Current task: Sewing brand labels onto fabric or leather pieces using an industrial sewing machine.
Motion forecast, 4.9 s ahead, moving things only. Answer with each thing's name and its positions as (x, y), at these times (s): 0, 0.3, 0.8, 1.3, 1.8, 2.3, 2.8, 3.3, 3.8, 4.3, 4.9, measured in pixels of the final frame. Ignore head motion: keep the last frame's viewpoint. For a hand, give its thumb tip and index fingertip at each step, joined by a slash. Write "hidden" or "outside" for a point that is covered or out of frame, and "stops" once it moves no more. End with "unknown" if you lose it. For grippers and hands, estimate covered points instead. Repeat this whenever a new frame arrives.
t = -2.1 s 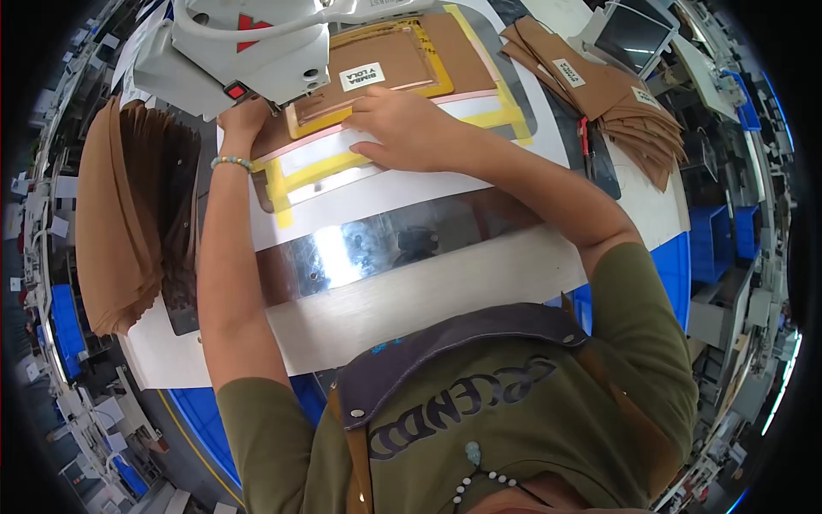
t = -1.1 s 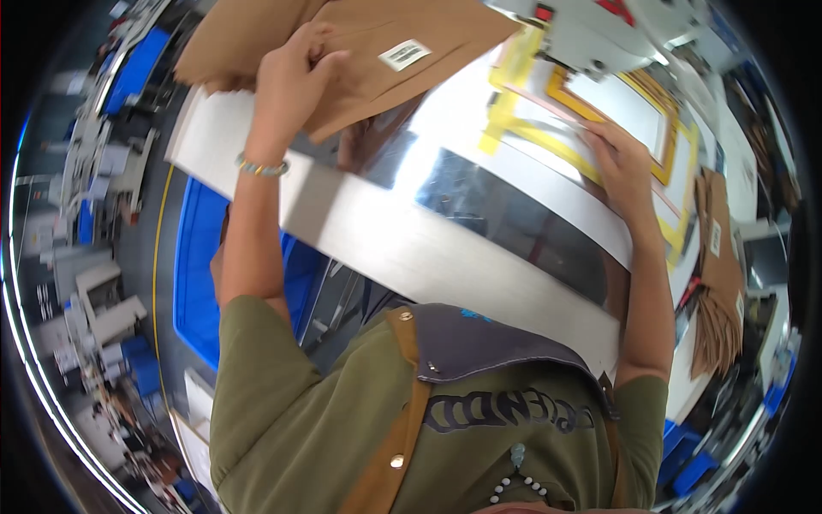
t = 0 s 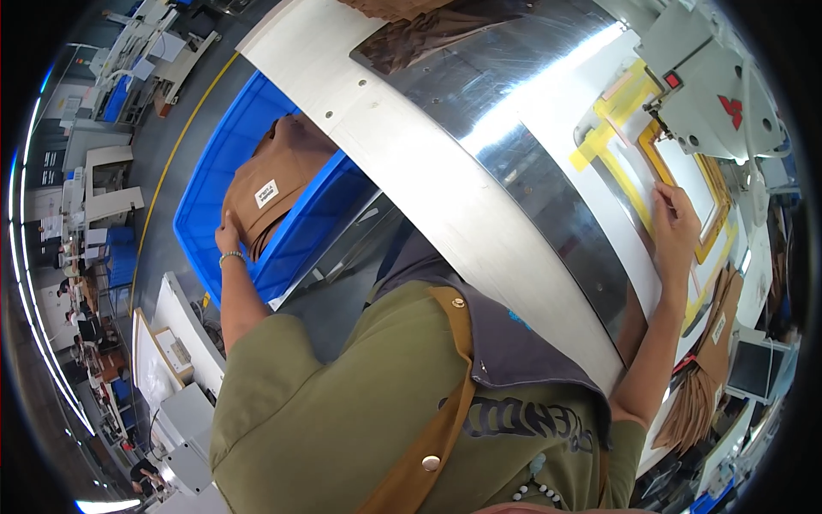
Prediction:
brown fabric panel with sewn labelled pocket: (276, 180) (265, 175) (277, 182) (318, 137) stops
thin white reinforcement strip: hidden hidden hidden (681, 182) (664, 164) (659, 165) (670, 181) stops
left hand: (228, 209)/(226, 222) (208, 186)/(196, 166) (242, 185)/(222, 187) (245, 108)/(240, 100) (577, 141)/(600, 122) (612, 167)/(630, 134) (609, 165)/(625, 133) (610, 163)/(629, 131) (613, 160)/(631, 130) (596, 87)/(600, 59) outside
right hand: (659, 194)/(659, 185) (661, 196)/(660, 188) (657, 195)/(659, 185) (689, 192)/(683, 195) (671, 184)/(667, 181) (664, 170)/(660, 167) (693, 223)/(691, 214) (694, 231)/(692, 226) (704, 190)/(696, 193) (690, 203)/(683, 181) (700, 219)/(698, 205)

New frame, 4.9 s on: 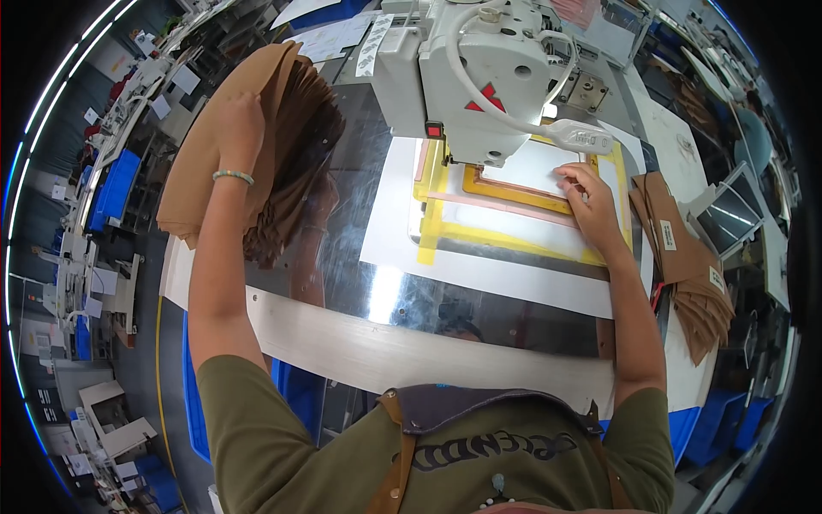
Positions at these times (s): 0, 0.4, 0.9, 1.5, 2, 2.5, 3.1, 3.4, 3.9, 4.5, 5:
large brown fabric panel: (218, 144) (233, 130) (348, 192) (362, 188) (407, 180) (538, 166) (539, 177) (540, 175) (541, 177) (542, 175) (529, 165)
left hand: (258, 105)/(251, 95) (256, 81)/(253, 79) (322, 250)/(329, 232) (282, 261)/(288, 246) (295, 232)/(301, 221) (420, 191)/(435, 181) (412, 213)/(427, 184) (416, 211)/(435, 185) (427, 218)/(444, 188) (436, 218)/(448, 188) (434, 227)/(444, 190)
right hand: (570, 185)/(560, 174) (569, 187)/(560, 179) (465, 228)/(454, 219) (454, 221)/(450, 216) (504, 223)/(503, 218) (615, 233)/(614, 225) (608, 248)/(611, 225) (603, 252)/(610, 229) (601, 252)/(613, 222) (602, 252)/(618, 227) (607, 254)/(625, 232)

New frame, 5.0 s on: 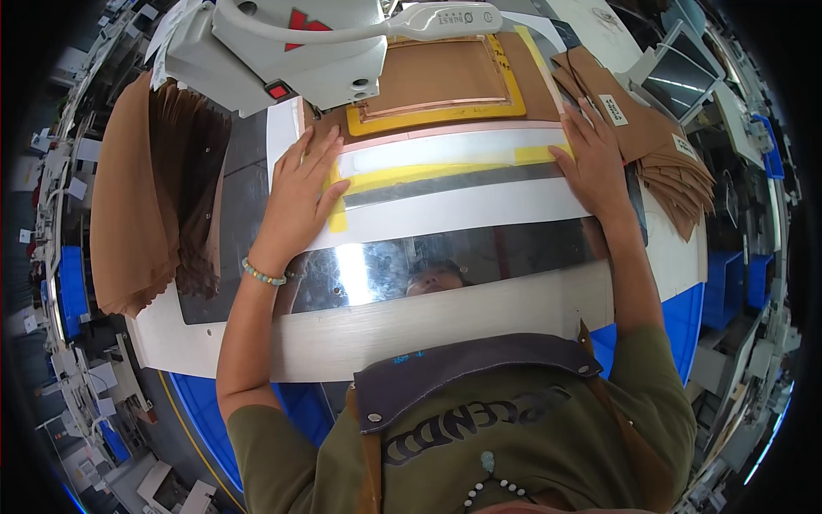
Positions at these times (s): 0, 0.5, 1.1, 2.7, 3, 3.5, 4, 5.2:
large brown fabric panel: (424, 80) (431, 82) (439, 87) stops
small brown pocket piece with white brand label: (609, 102) (609, 102) (609, 102) (609, 102) (606, 97) (594, 38) (425, 81) (429, 82)
left hand: (343, 184)/(340, 142) (332, 180)/(334, 140) (325, 176)/(317, 146) (303, 180)/(300, 148) (303, 173)/(300, 146) (275, 160)/(280, 132) (329, 112)/(332, 100) (336, 100)/(353, 82)
right hand: (551, 149)/(565, 120) (544, 148)/(549, 114) (558, 148)/(559, 115) (603, 113)/(603, 89) (614, 107)/(620, 107) (604, 35)/(610, 37) (436, 68)/(425, 71) (399, 118)/(366, 120)

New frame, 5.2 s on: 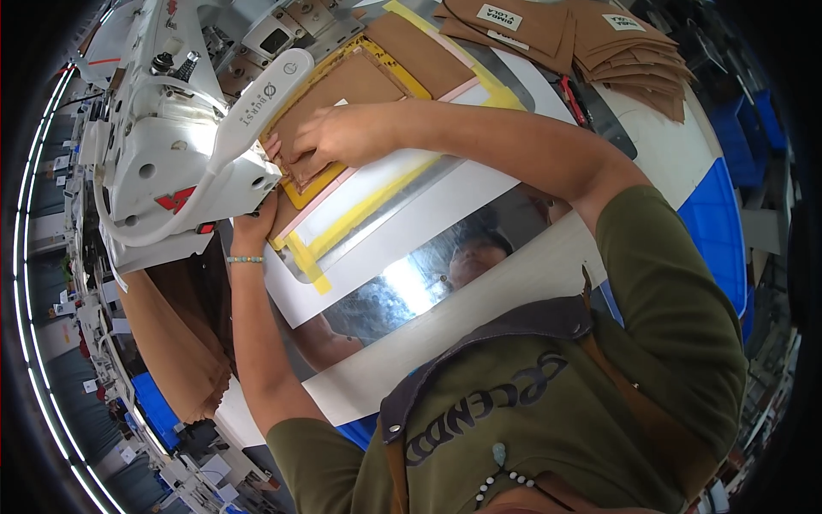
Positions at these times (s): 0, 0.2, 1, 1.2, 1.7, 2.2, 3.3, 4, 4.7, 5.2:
large brown fabric panel: (349, 118) (349, 118) (349, 118) (349, 118) (349, 118) (349, 118) (373, 162) (356, 167) (330, 195) (309, 218)
small brown pocket piece with white brand label: (342, 109) (340, 108) (335, 104) (336, 101) (339, 104) (356, 141) (368, 170) (346, 179) (309, 214) (287, 240)
left hand: (274, 175)/(278, 153) (278, 173)/(282, 149) (267, 185)/(272, 152) (266, 184)/(271, 148) (263, 190)/(264, 173) (241, 206)/(245, 200) (344, 216)/(342, 179) (360, 208)/(351, 169) (362, 207)/(348, 173) (349, 211)/(332, 177)
right hand: (331, 162)/(305, 181) (329, 162)/(301, 180) (328, 158)/(303, 176) (325, 161)/(302, 177) (317, 158)/(298, 167) (326, 159)/(305, 170) (417, 131)/(396, 113) (417, 135)/(397, 113) (378, 165)/(356, 143) (350, 185)/(330, 164)

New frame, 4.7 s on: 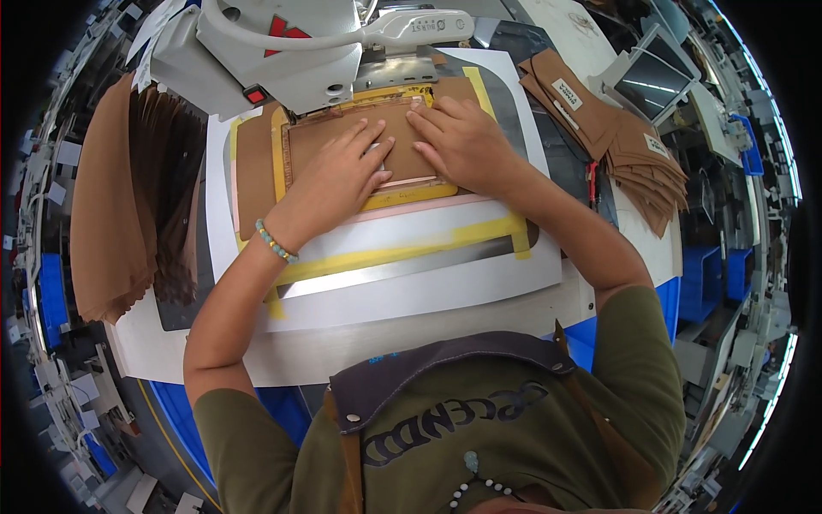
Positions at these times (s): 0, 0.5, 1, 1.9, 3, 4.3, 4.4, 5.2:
large brown fabric panel: (363, 148) (330, 157) (299, 165) (297, 167) (300, 122) (300, 104) (307, 106) (410, 83)
small brown pocket piece with white brand label: (361, 145) (323, 158) (287, 171) (284, 172) (285, 129) (286, 125) (286, 125) (412, 84)
left hand: (385, 175)/(389, 139) (369, 172)/(372, 135) (343, 166)/(346, 134) (323, 218)/(340, 181) (330, 165)/(339, 129) (212, 138)/(209, 122) (215, 132)/(209, 117) (315, 99)/(304, 84)
right hand: (419, 147)/(414, 118) (383, 150)/(378, 123) (361, 162)/(355, 133) (370, 223)/(354, 196) (381, 262)/(345, 235) (411, 247)/(385, 227) (405, 224)/(381, 202) (413, 163)/(415, 144)

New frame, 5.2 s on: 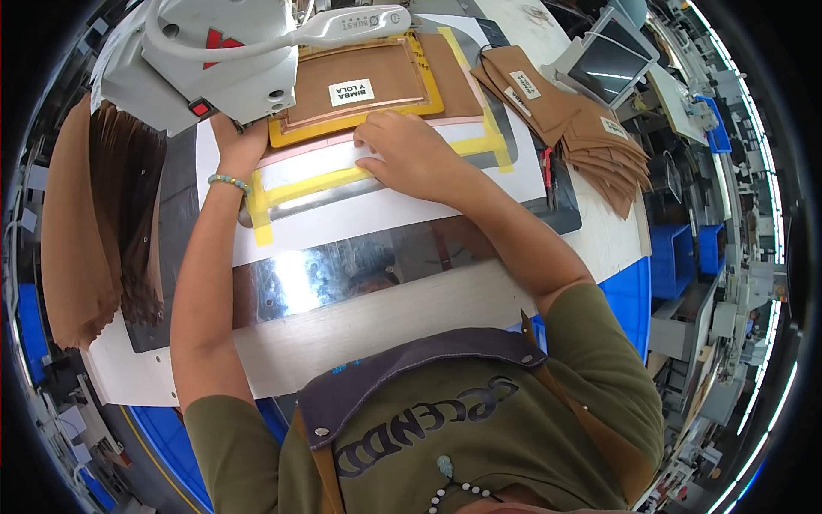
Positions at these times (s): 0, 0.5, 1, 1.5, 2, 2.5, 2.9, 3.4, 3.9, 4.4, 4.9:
large brown fabric panel: (357, 85) (185, 166) (191, 424) (222, 442) hidden hidden hidden hidden hidden hidden hidden
small brown pocket piece with white brand label: (352, 85) (184, 165) (197, 435) (228, 456) hidden hidden hidden hidden hidden hidden hidden
thin white reinforcement strip: hidden hidden hidden hidden (333, 168) (393, 86) (471, 112) (500, 105) (413, 63) (328, 112) (331, 109)
translucent white reinforcement strips: hidden hidden hidden hidden (334, 182) (371, 179) (382, 158) stops
left hand: (261, 110)/(250, 96) (161, 193)/(142, 194) (199, 478)/(187, 479) (211, 476)/(198, 481) (243, 242)/(245, 215) (325, 213)/(346, 170) (350, 219)/(352, 167) (372, 219)/(386, 164) (354, 218)/(354, 164) (298, 193)/(272, 153) (296, 184)/(276, 140)
right hand: (359, 165)/(359, 146) (352, 161)/(350, 145) (353, 158)/(348, 142) (342, 165)/(348, 154) (342, 164)/(350, 155) (424, 69)/(406, 90) (469, 122)/(468, 111) (475, 73)/(467, 73) (429, 57)/(427, 55) (331, 116)/(331, 112) (333, 111)/(338, 100)

